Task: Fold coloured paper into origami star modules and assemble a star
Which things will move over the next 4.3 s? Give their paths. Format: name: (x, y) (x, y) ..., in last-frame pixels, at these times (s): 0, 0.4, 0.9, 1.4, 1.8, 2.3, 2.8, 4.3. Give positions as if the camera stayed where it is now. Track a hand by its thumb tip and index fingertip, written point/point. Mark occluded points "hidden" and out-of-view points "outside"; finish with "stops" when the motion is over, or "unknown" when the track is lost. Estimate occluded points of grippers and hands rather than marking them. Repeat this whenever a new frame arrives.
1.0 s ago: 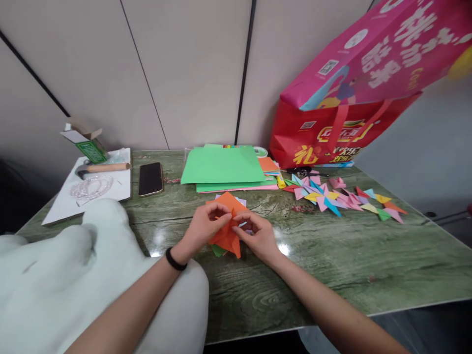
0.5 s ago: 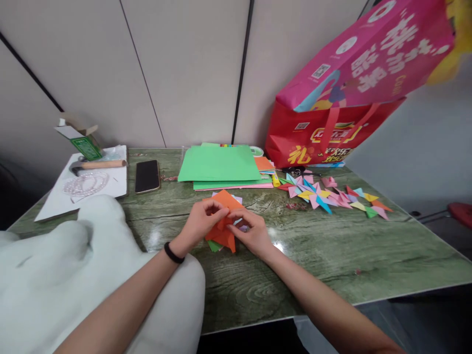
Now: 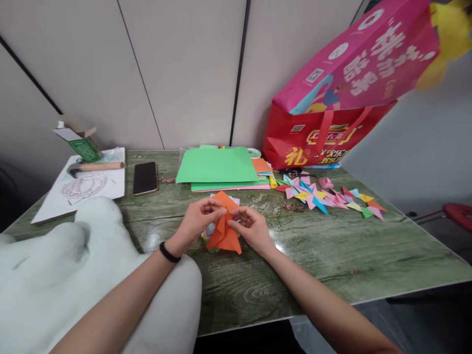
left hand: (227, 212)/(225, 209) (231, 215)/(230, 222) (234, 223)/(217, 231) (230, 227)/(225, 239) (229, 227)/(227, 237) (228, 227)/(220, 237) (227, 228)/(220, 238) (237, 222)/(218, 233)
right hand: (229, 223)/(232, 216) (233, 217)/(234, 215) (233, 216)/(235, 216) (233, 218)/(236, 218) (234, 215)/(235, 219) (233, 218)/(236, 218) (234, 217)/(234, 219) (236, 213)/(236, 213)

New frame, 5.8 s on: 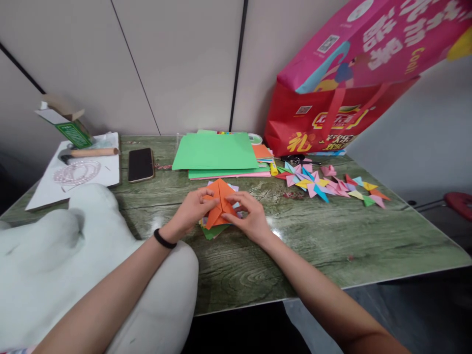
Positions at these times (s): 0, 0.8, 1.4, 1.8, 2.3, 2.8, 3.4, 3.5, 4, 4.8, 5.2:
right hand: (224, 215)/(225, 201) (235, 208)/(223, 205) (234, 211)/(224, 208) (232, 213)/(224, 211) (232, 206)/(230, 198) (234, 205)/(232, 201) (234, 206)/(230, 203) (235, 205)/(230, 202) (236, 204)/(229, 201) (231, 202)/(229, 200) (227, 205)/(226, 214)

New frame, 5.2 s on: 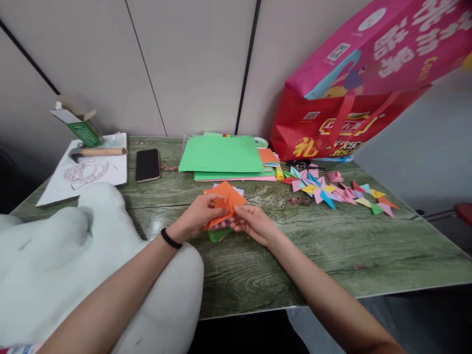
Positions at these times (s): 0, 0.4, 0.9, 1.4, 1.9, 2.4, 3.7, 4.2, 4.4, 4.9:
left hand: (230, 212)/(231, 206) (229, 210)/(227, 207) (229, 209)/(227, 206) (232, 207)/(229, 203) (233, 210)/(227, 208) (231, 209)/(229, 208) (226, 205)/(225, 203) (237, 213)/(229, 214) stops
right hand: (235, 208)/(233, 217) (234, 210)/(232, 219) (232, 210)/(232, 220) (235, 209)/(237, 204) (236, 209)/(238, 205) (238, 207)/(239, 205) (235, 212)/(238, 208) (237, 207)/(238, 206) (236, 209)/(238, 207) (234, 212)/(237, 211)

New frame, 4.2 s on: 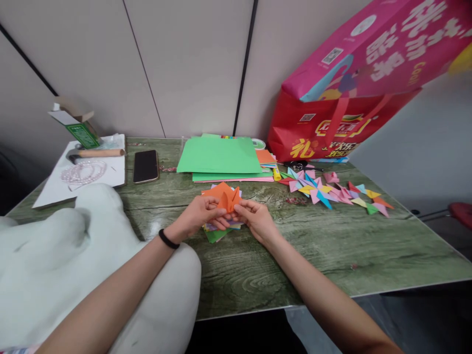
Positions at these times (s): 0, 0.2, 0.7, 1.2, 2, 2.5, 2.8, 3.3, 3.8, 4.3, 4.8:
folded orange origami module: (229, 203) (229, 203) (229, 203) (229, 204) (226, 206) (226, 207) (227, 209) (227, 212) stops
left hand: (234, 213)/(227, 214) (234, 212)/(227, 214) (233, 212)/(226, 216) (233, 212)/(224, 218) (229, 216)/(228, 208) (231, 215)/(230, 208) (231, 214)/(232, 209) (229, 212)/(223, 218) (226, 204)/(222, 212) (227, 203)/(222, 214) (234, 217)/(226, 224)
right hand: (234, 208)/(235, 206) (233, 209)/(235, 207) (232, 212)/(234, 211) (231, 214)/(235, 210) (230, 213)/(233, 214) (234, 212)/(232, 212) (237, 211)/(233, 211) (229, 217)/(230, 217) (231, 213)/(231, 211) (229, 217)/(229, 209) (231, 214)/(229, 208)

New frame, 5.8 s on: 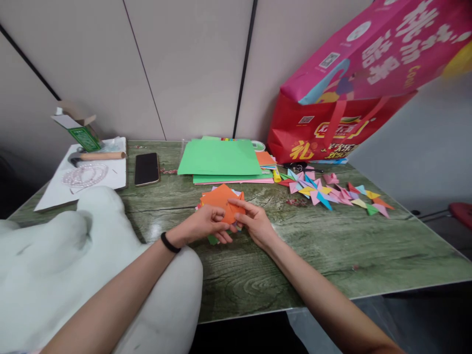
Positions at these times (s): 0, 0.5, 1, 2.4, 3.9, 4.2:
folded orange origami module: (232, 209) (231, 210) (225, 210) (226, 210) (228, 199) (268, 183)
left hand: (238, 226)/(236, 228) (237, 223)/(232, 229) (234, 214)/(227, 219) (227, 210)/(225, 217) (223, 202)/(219, 201) (206, 195)/(203, 190)
right hand: (234, 215)/(230, 201) (231, 220)/(227, 202) (235, 212)/(235, 205) (231, 218)/(233, 210) (236, 207)/(237, 211) (262, 193)/(259, 199)

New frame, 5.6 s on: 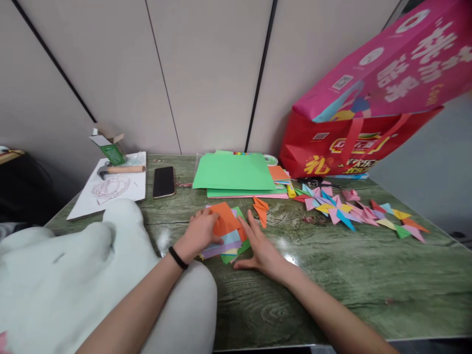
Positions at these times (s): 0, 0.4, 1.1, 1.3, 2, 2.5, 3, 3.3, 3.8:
orange square paper sheet: (223, 219) (223, 219) (222, 222) (223, 219) (233, 215) (233, 213) (240, 220) (239, 224) (239, 227)
left hand: (221, 241)/(220, 220) (218, 238)/(219, 216) (210, 237)/(216, 231) (209, 233)/(213, 236) (226, 215)/(224, 198) (239, 230)/(221, 187) (239, 225)/(238, 200) (237, 225)/(237, 211) (235, 225)/(238, 216)
right hand: (235, 267)/(239, 217) (228, 255)/(234, 214) (236, 243)/(231, 228) (239, 239)/(233, 227) (251, 227)/(247, 225) (252, 230)/(247, 229) (254, 228)/(249, 227) (253, 228)/(248, 227) (253, 227)/(247, 222)

